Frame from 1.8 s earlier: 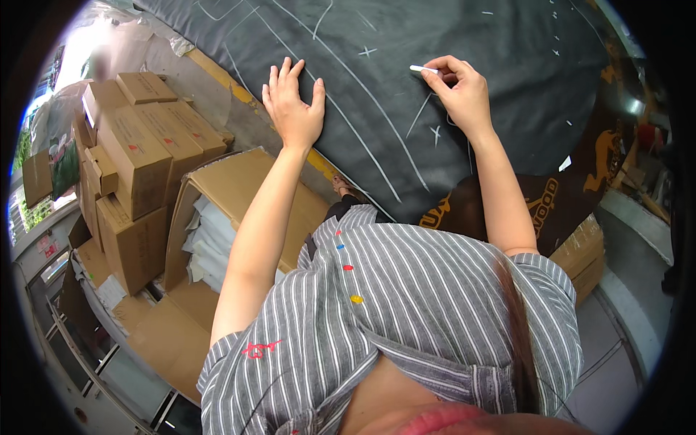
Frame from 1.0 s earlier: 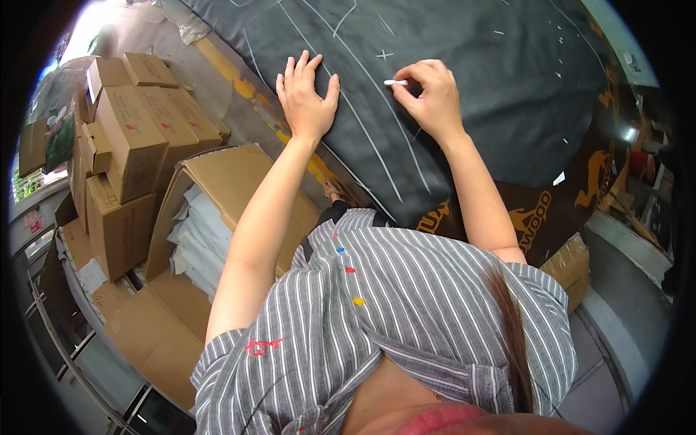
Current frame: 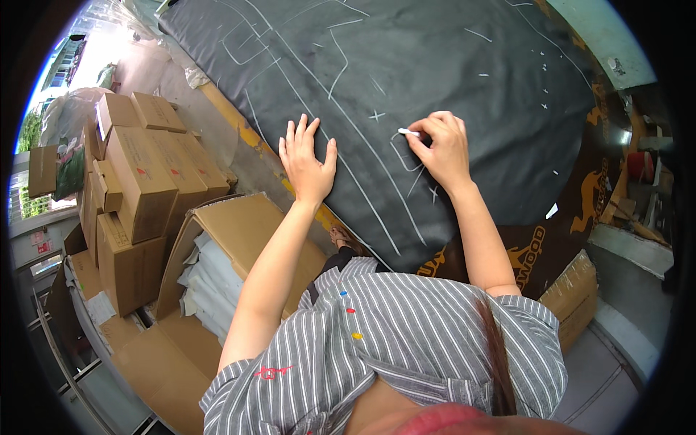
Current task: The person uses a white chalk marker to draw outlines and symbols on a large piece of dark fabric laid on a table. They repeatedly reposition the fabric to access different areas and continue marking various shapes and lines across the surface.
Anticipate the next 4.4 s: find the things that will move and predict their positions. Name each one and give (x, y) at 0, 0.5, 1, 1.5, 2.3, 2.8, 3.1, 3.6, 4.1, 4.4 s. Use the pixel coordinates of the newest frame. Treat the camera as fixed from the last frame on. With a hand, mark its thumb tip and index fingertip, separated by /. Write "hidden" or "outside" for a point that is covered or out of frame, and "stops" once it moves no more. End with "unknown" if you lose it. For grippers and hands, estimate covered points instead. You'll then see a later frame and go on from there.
white chalk marker: (409, 133) (405, 75) (425, 33) (401, 68) (405, 64) (382, 82) (404, 63) (550, 120) (520, 113) (493, 106)
right hand: (413, 136)/(417, 134) (407, 80)/(408, 75) (429, 37)/(428, 36) (408, 67)/(403, 68) (406, 67)/(409, 63) (388, 81)/(390, 80) (409, 61)/(410, 62) (554, 126)/(551, 122) (522, 114)/(522, 111) (495, 104)/(498, 105)

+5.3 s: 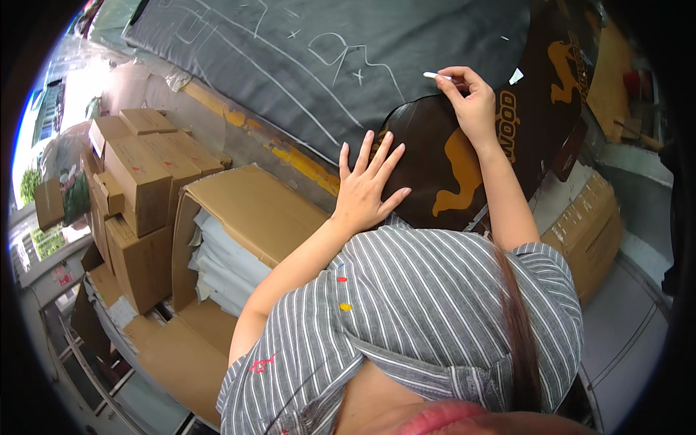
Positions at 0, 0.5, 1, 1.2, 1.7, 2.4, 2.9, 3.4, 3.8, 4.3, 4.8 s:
white chalk marker: (436, 76) (493, 76) (484, 71) (521, 64) outside (522, 1) (514, 41) (460, 92) (486, 38) outside outside
left hand: (402, 188)/(399, 146) (412, 169)/(392, 126) (417, 159)/(392, 121) (414, 146)/(380, 117) (399, 115)/(355, 119) unknown
right hand: (440, 79)/(443, 72) (498, 81)/(491, 81) (497, 73)/(490, 76) (529, 68)/(518, 70) outside (528, 2)/(520, 5) (520, 41)/(516, 38) (465, 88)/(467, 84) (495, 38)/(492, 39) outside outside

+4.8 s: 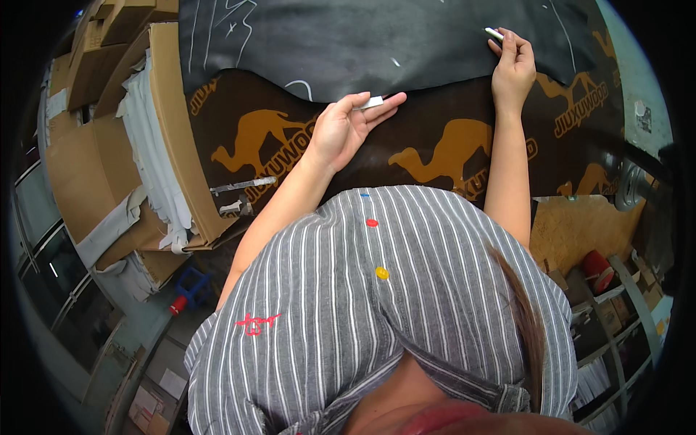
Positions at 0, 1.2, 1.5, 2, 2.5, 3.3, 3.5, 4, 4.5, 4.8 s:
white chalk marker: (495, 35) (505, 7) (507, 0) (354, 105) (416, 82) (481, 89) (542, 65) outside outside outside
large dark fabric sheet: (364, 33) (364, 33) (364, 33) (364, 33) (364, 33) outside outside outside outside outside
left hand: (361, 91)/(383, 99) (381, 95)/(414, 95) (359, 109)/(383, 104) (322, 102)/(330, 113) (313, 106)/(318, 114) (280, 90)/(284, 87) (294, 69)/(292, 88) (258, 80)/(290, 77) (344, 34)/(360, 23) (368, 39)/(362, 21)
right hand: (509, 35)/(499, 34) outside/(502, 10) outside/(506, 2) (357, 110)/(365, 106) (414, 85)/(425, 88) (480, 86)/(486, 90) (542, 68)/(545, 68) outside outside outside

